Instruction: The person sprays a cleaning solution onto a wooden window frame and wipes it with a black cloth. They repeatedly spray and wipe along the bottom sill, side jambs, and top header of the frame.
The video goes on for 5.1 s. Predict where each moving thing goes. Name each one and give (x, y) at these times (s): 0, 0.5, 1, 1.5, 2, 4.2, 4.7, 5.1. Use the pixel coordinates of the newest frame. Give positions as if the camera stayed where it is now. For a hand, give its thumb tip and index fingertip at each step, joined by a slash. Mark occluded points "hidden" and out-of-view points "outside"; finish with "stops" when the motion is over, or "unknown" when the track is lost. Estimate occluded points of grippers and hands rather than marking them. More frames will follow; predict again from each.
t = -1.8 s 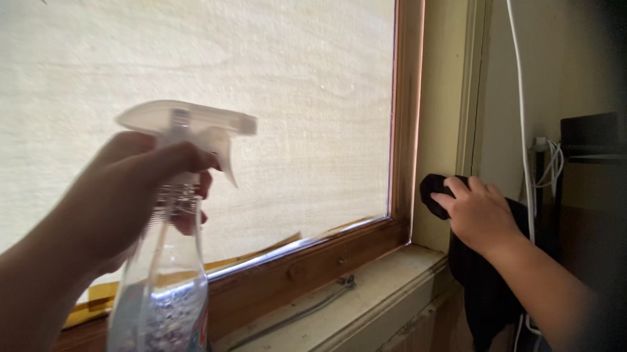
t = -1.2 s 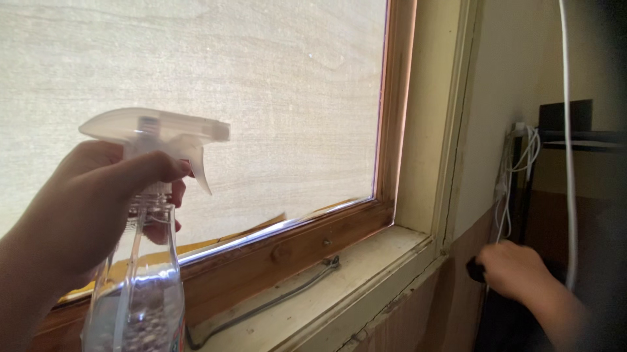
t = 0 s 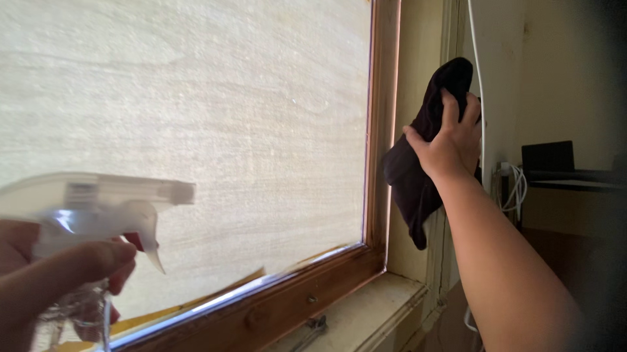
clear plastic spray bottle: (80, 308) (93, 291) (220, 246) (326, 118) (326, 92) hidden hidden hidden
black cloth: (421, 156) (412, 229) (388, 264) (382, 246) (375, 239) (324, 189) (365, 115) (350, 139)
left hand: (123, 256)/(106, 259) (134, 234)/(126, 238) (266, 178)/(255, 206) (364, 46)/(347, 67) (361, 28)/(345, 42) unknown
right hand: (410, 134)/(446, 95) (408, 211)/(435, 174) (385, 246)/(394, 217) (373, 267)/(383, 241) (367, 255)/(376, 232) (311, 151)/(324, 118) (364, 52)/(379, 25) (340, 83)/(350, 51)

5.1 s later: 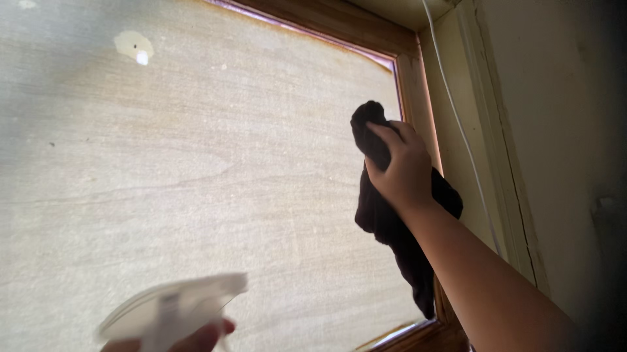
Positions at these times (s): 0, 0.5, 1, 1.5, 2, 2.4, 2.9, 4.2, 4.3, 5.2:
clear plastic spray bottle: hidden (290, 267) (289, 251) (283, 245) (282, 253) (273, 248) (275, 254) (281, 242) (285, 240) (278, 238)
black cloth: (387, 207) (359, 228) (381, 178) (362, 162) (416, 169) (415, 183) (389, 239) (379, 199) (390, 181) (381, 152)
right hand: (366, 155)/(370, 126) (336, 181)/(347, 140) (372, 126)/(384, 97) (340, 105)/(341, 75) (408, 115)/(413, 87) (399, 137)/(418, 109) (368, 183)/(379, 146) (360, 148)/(365, 114) (375, 131)/(385, 103) (372, 99)/(387, 76)

